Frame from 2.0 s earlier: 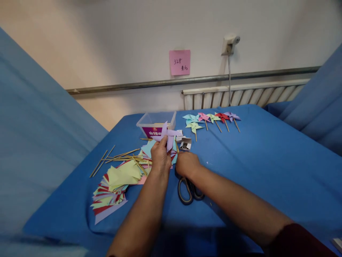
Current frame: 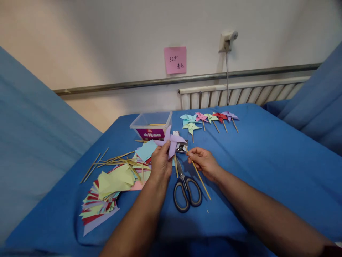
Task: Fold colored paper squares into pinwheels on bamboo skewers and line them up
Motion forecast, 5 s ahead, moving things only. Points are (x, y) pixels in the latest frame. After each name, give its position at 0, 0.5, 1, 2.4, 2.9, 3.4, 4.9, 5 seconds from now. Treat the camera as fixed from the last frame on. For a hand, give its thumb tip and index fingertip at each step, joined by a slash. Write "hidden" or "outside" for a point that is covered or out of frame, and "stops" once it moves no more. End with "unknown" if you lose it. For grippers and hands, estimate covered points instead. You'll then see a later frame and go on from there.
purple paper pinwheel: (170, 140) (180, 143) (183, 143) stops
bamboo skewer: (199, 175) (194, 175) (193, 173) stops
left hand: (172, 141)/(170, 144) (181, 146)/(180, 148) (185, 147)/(183, 149) stops

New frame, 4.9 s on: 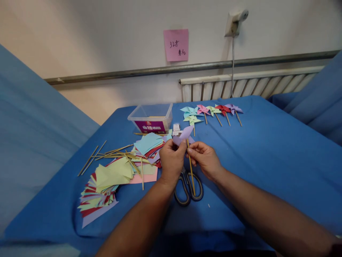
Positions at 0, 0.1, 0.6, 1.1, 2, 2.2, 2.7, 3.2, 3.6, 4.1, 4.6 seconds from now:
purple paper pinwheel: (184, 136) (184, 136) (184, 137) (185, 136) (189, 136) (190, 134) (186, 139) (190, 143) (192, 145) (193, 146) (195, 148)
bamboo skewer: (191, 168) (191, 169) (192, 167) (194, 165) (198, 162) (195, 163) (191, 166) (188, 176) (187, 177) (189, 176) (187, 179)
left hand: (185, 141)/(184, 145) (185, 141)/(184, 145) (187, 142)/(184, 143) (189, 142)/(184, 141) (180, 137)/(178, 133) (181, 136)/(177, 132) (186, 139)/(183, 137) (189, 142)/(188, 141) (191, 144)/(190, 143) (192, 144)/(191, 143) (195, 147)/(193, 146)
right hand: (187, 149)/(189, 151) (187, 150)/(189, 152) (187, 147)/(191, 153) (187, 148)/(192, 151) (192, 142)/(192, 147) (192, 144)/(191, 149) (188, 150)/(187, 155) (192, 144)/(193, 143) (198, 139)/(195, 139) (202, 136)/(199, 142) (207, 132)/(198, 136)

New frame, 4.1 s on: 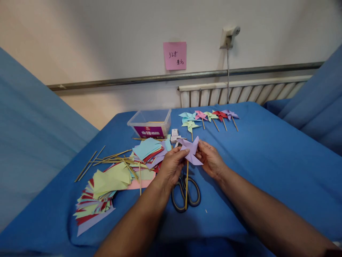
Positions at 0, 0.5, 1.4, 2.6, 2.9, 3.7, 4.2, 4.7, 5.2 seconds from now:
purple paper pinwheel: (191, 151) (193, 153) (189, 152) (201, 163) (202, 164) (202, 162) (193, 155) stops
left hand: (190, 149)/(189, 148) (193, 153)/(192, 151) (192, 151)/(190, 150) (205, 163)/(204, 157) (206, 164)/(205, 159) (204, 162)/(201, 162) (197, 155)/(193, 158) (195, 154)/(191, 158) (197, 155)/(193, 157)
right hand: (199, 141)/(197, 147) (204, 137)/(196, 142) (193, 150)/(188, 147) (198, 149)/(192, 152) (199, 151)/(194, 154) (197, 154)/(192, 151) (195, 150)/(194, 149) (192, 151)/(191, 150) (195, 146)/(195, 148)

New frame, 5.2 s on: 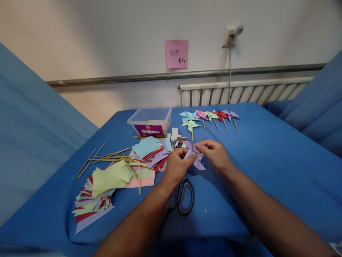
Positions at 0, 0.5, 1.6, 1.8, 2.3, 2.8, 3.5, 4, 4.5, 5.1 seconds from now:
purple paper pinwheel: (194, 155) (195, 155) (188, 147) (185, 147) (186, 145) (187, 146) (188, 148) (189, 148) (189, 147) (193, 145)
bamboo skewer: hidden hidden (179, 177) (179, 177) (180, 175) (181, 176) (189, 175) (189, 177) (189, 177) (200, 181)
left hand: (198, 155)/(193, 157) (199, 155)/(194, 158) (187, 148)/(182, 150) (184, 147)/(180, 149) (186, 146)/(181, 148) (186, 146)/(182, 148) (189, 148)/(184, 151) (189, 149)/(185, 151) (190, 148)/(185, 150) (191, 146)/(193, 149)
right hand: (195, 146)/(196, 148) (194, 147)/(197, 151) (187, 156)/(194, 143) (185, 160)/(192, 149) (188, 153)/(189, 148) (187, 156)/(192, 145) (193, 149)/(194, 144) (189, 153)/(194, 142) (192, 149)/(195, 142) (197, 146)/(199, 148)

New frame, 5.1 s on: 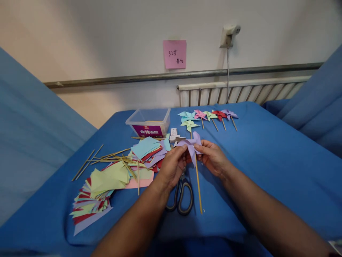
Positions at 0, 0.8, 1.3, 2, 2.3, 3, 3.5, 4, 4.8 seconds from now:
bamboo skewer: (198, 181) (192, 181) (189, 175) (190, 175) (190, 175) (190, 175) (190, 175) (191, 172) (185, 178)
left hand: (189, 146)/(191, 149) (192, 148)/(194, 149) (194, 152)/(190, 151) (196, 152)/(192, 151) (196, 152)/(191, 151) (195, 150)/(191, 152) (195, 149)/(194, 153) (192, 147)/(191, 155) (189, 147)/(187, 147)

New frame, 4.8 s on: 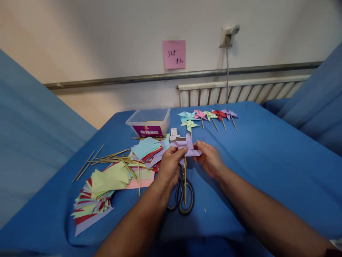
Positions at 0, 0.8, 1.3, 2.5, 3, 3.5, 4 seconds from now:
purple paper pinwheel: (187, 148) (184, 148) (186, 149) (181, 148) (182, 148) (183, 148) (175, 144)
left hand: (189, 147)/(188, 147) (184, 147)/(181, 148) (188, 150)/(185, 150) (183, 147)/(180, 145) (184, 148)/(181, 148) (185, 148)/(181, 149) (178, 144)/(175, 144)
right hand: (197, 141)/(193, 148) (186, 156)/(190, 149) (187, 153)/(192, 153) (191, 148)/(194, 150) (193, 146)/(195, 146) (197, 140)/(194, 144) (177, 171)/(182, 170)

